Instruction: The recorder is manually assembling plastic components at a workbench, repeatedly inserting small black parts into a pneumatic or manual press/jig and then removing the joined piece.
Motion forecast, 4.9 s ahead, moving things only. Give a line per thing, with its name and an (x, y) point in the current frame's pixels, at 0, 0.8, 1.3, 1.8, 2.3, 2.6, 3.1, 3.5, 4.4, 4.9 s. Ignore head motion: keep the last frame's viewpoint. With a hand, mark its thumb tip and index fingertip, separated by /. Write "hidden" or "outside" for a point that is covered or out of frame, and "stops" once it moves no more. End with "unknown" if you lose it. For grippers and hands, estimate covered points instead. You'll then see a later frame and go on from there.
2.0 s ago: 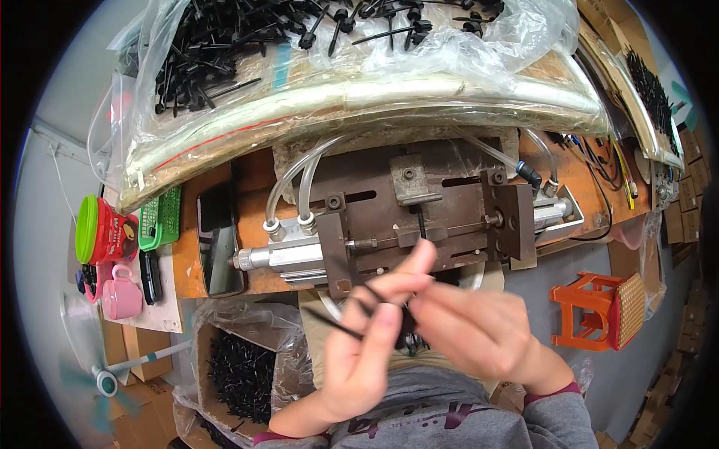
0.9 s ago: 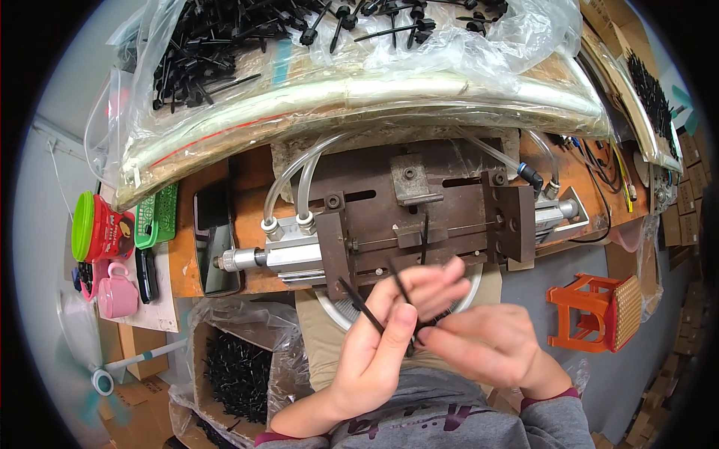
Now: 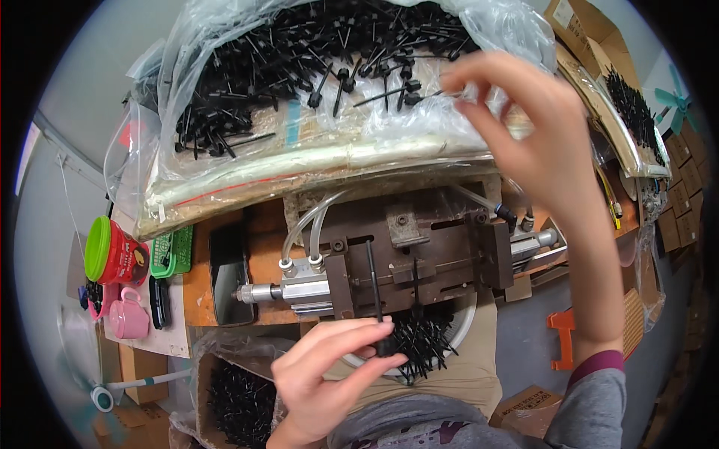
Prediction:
black plastic stem: (376, 294) (412, 260) hidden hidden hidden hidden hidden hidden hidden hidden
bunch of black plastic stems: hidden (458, 37) (480, 186) (516, 234) (524, 264) (520, 280) (521, 277) (500, 307) (504, 304) (481, 295)
black plastic stem: hidden hidden hidden (420, 309) (414, 265) (413, 268) hidden hidden hidden hidden
black plastic stem: hidden hidden hidden hidden hidden hidden (418, 286) (415, 264) hidden hidden
black plastic stem: hidden hidden hidden hidden hidden hidden hidden hidden (498, 296) (467, 299)
black plastic stem: hidden hidden hidden hidden hidden hidden hidden hidden (533, 295) (492, 291)
left hand: (394, 355)/(384, 319) (423, 324)/(420, 306) (417, 301)/(384, 241) (428, 361)/(418, 337) (422, 325)/(421, 308) (433, 332)/(429, 312) (428, 349)/(428, 331) (422, 325)/(421, 306) (419, 328)/(420, 306) (445, 360)/(455, 338)
right hand: (468, 114)/(453, 101) (445, 56)/(446, 47) (471, 161)/(468, 162) (515, 218)/(511, 213) (518, 259)/(526, 247) (500, 280)/(510, 266) (500, 284)/(510, 264) (481, 302)/(486, 289) (484, 307)/(492, 300) (454, 308)/(468, 299)

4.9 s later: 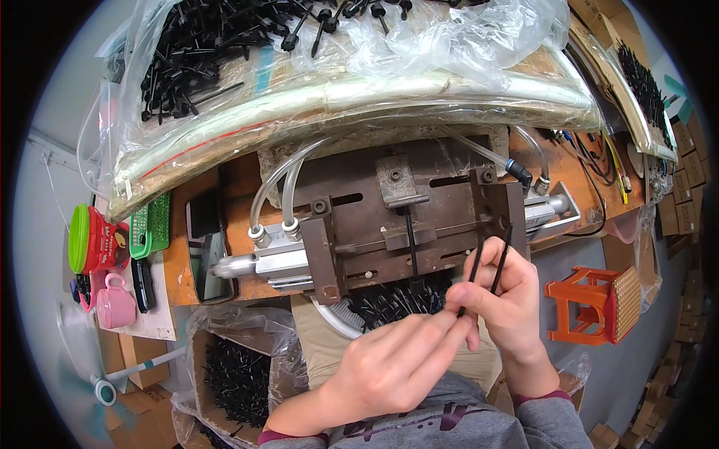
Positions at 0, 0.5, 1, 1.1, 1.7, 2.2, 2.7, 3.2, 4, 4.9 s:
large clear plastic bag: (452, 40) (452, 40) (452, 40) (452, 40) (452, 40) (452, 40) (510, 25) (483, 41) stops
black plastic stem: (473, 273) (410, 226) (414, 253) (414, 253) hidden hidden hidden hidden hidden hidden
black plastic stem: (501, 263) (536, 261) (467, 253) (423, 249) (408, 223) (408, 222) (430, 280) hidden hidden hidden
bunch of black plastic stems: hidden hidden hidden hidden (467, 30) (501, 46) (614, 32) hidden (553, 246) (507, 281)
black plastic stem: hidden hidden hidden hidden hidden hidden hidden hidden (415, 275) (413, 255)
left hand: (445, 340)/(457, 317) (415, 301)/(416, 280) (443, 327)/(456, 306) (425, 322)/(429, 301) (423, 294)/(418, 278) (419, 295)/(416, 279) (440, 351)/(437, 328) (443, 356)/(418, 297) (427, 345)/(416, 316) (445, 339)/(449, 311)
right hand: (456, 281)/(473, 271) (551, 252)/(508, 274) (473, 241)/(453, 236) (492, 112)/(471, 102) (490, 49)/(455, 33) (516, 62)/(493, 49) (600, 34)/(589, 16) (692, 256)/(703, 235) (544, 247)/(526, 238) (487, 285)/(483, 267)

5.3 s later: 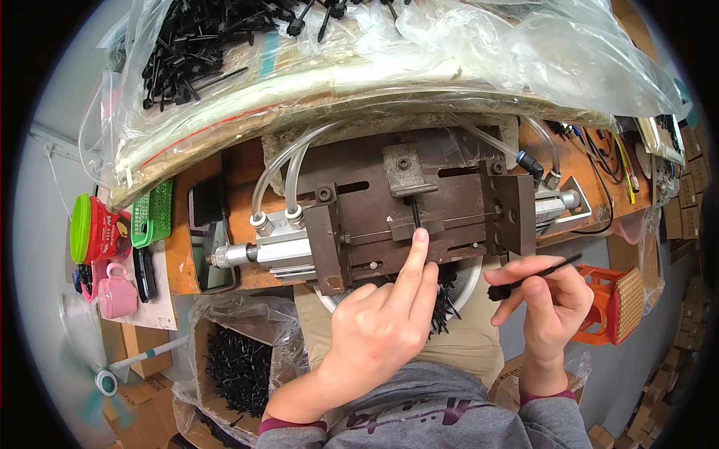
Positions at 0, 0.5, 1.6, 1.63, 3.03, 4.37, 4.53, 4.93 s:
black plastic stem: (416, 216) (415, 238) hidden hidden hidden hidden hidden hidden
black plastic stem: (534, 277) (485, 258) (420, 210) (421, 209) hidden hidden hidden hidden
bunch of black plastic stems: hidden hidden outside outside (542, 259) (476, 315) (489, 350) hidden
black plastic stem: hidden hidden hidden hidden hidden (473, 258) (452, 253) (416, 216)
black plastic stem: hidden hidden hidden hidden hidden (475, 370) (488, 359) (545, 270)
left hand: (420, 293)/(421, 271) (447, 338)/(457, 314) (427, 289)/(424, 270) (429, 291)/(426, 272) (428, 295)/(429, 271) (460, 331)/(463, 311) (443, 321)/(446, 298) (419, 292)/(425, 269)
right hand: (519, 277)/(508, 261) (486, 247)/(473, 231) outside outside (543, 244)/(528, 236) (475, 312)/(469, 283) (466, 299)/(474, 270) (558, 273)/(513, 265)

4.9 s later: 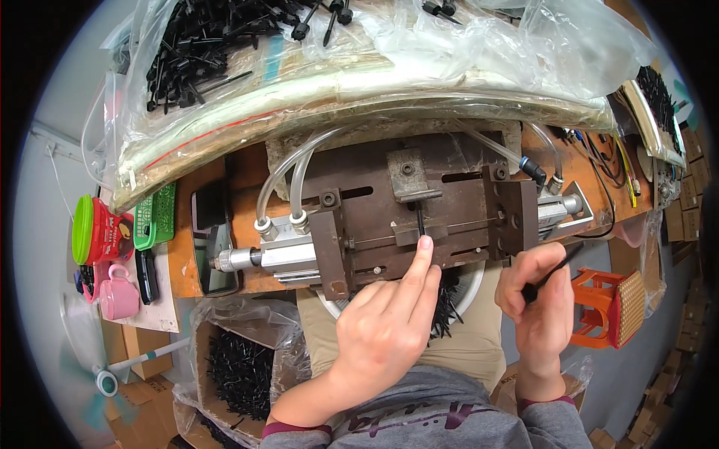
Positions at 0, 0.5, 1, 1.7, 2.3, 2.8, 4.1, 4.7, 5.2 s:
white mesh basket: (438, 299) (438, 299) (438, 299) (438, 299) (438, 299) (438, 299) (402, 303) (392, 298) (406, 307)
large clear plastic bag: (503, 51) (503, 51) (503, 51) (503, 51) (503, 51) (503, 51) (503, 51) (503, 51) outside
black plastic stem: (420, 221) (421, 243) hidden hidden hidden hidden hidden hidden hidden
black plastic stem: (548, 275) (505, 282) (419, 245) (425, 215) hidden hidden hidden hidden hidden
bunch of black plastic stems: hidden outside outside (481, 4) (492, 250) (506, 251) hidden hidden hidden
black plastic stem: hidden hidden hidden hidden (420, 237) (419, 221) hidden hidden hidden
left hand: (422, 297)/(429, 274) (445, 320)/(457, 287) (425, 312)/(420, 294) (437, 292)/(433, 270) (427, 309)/(431, 286) (422, 294)/(428, 272) (318, 273)/(310, 261) (336, 298)/(312, 286) (390, 338)/(412, 337)
right hand: (561, 278)/(517, 270) (499, 276)/(483, 281) outside (486, 29)/(477, 1) (480, 275)/(494, 249) (496, 309)/(504, 257) (424, 330)/(439, 283) (405, 301)/(409, 258) outside

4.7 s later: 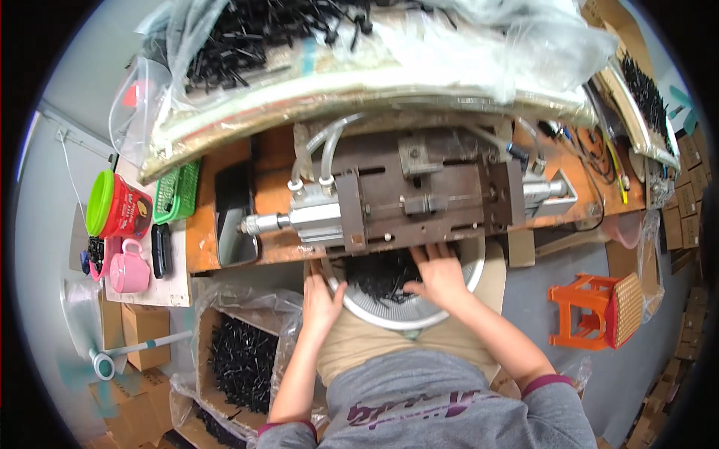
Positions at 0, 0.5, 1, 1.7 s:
white mesh basket: (395, 285) (413, 273) stops
large clear plastic bag: (494, 51) (496, 12) (503, 16) (521, 64)
left hand: (343, 285)/(320, 273) (402, 279)/(422, 268) (356, 129)/(347, 39) (505, 132)/(488, 77)
right hand: (408, 288)/(413, 247) outside outside (538, 29)/outside

